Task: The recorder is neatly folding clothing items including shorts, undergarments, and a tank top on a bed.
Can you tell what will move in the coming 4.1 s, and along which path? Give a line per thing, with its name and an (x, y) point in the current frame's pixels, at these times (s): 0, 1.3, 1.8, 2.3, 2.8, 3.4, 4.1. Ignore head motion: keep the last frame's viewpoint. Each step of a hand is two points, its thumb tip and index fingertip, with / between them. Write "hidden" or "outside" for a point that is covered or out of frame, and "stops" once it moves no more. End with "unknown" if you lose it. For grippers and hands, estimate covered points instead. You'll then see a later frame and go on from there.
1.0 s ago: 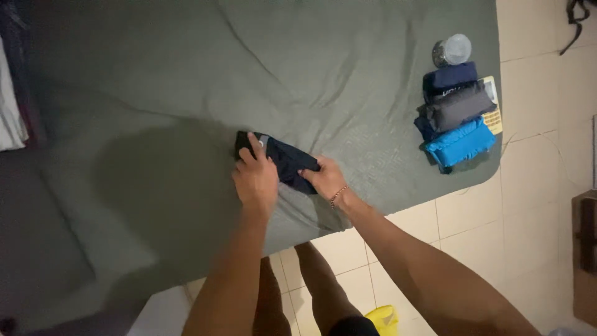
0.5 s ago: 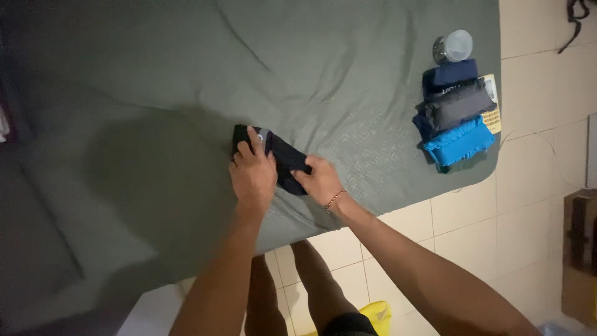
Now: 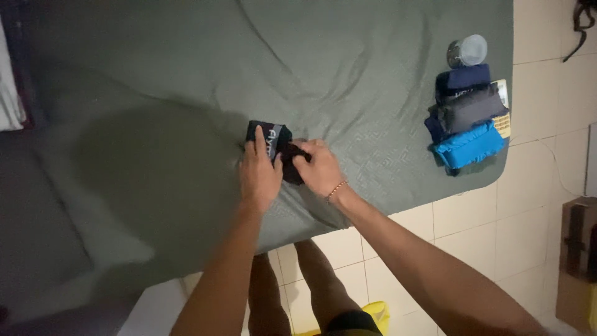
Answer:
dark navy underwear with lettered waistband: (278, 150) (272, 144) (271, 143) (277, 142) (283, 144) (349, 154) (521, 88)
left hand: (279, 157)/(256, 129) (258, 143)/(260, 146) (266, 141)/(266, 145) (272, 139)/(277, 132) (258, 134)/(254, 128) (357, 145)/(341, 144) (495, 92)/(466, 84)
right hand: (299, 157)/(298, 143) (280, 151)/(274, 143) (287, 184)/(268, 165) (289, 179)/(279, 161) (305, 180)/(296, 166) (360, 151)/(357, 158) (513, 99)/(512, 102)

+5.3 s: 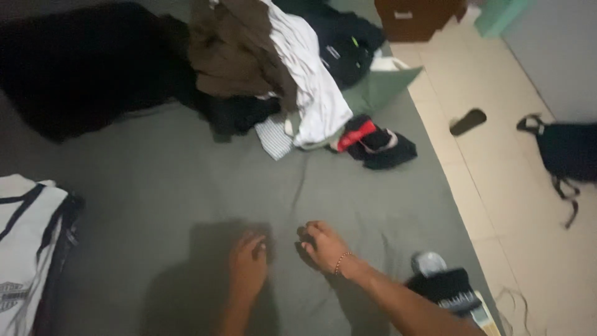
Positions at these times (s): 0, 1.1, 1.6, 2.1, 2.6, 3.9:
plain white garment: (312, 79) (288, 78) (260, 171) outside hidden hidden
brown garment: (238, 51) (238, 51) (228, 67) (211, 170) hidden hidden
left hand: (261, 245)/(261, 236) (256, 274)/(249, 254) (270, 279)/(251, 254) outside/(243, 308) unknown
right hand: (306, 245)/(305, 231) (289, 129)/(306, 133) (262, 298)/(265, 292) (276, 296)/(290, 288) unknown

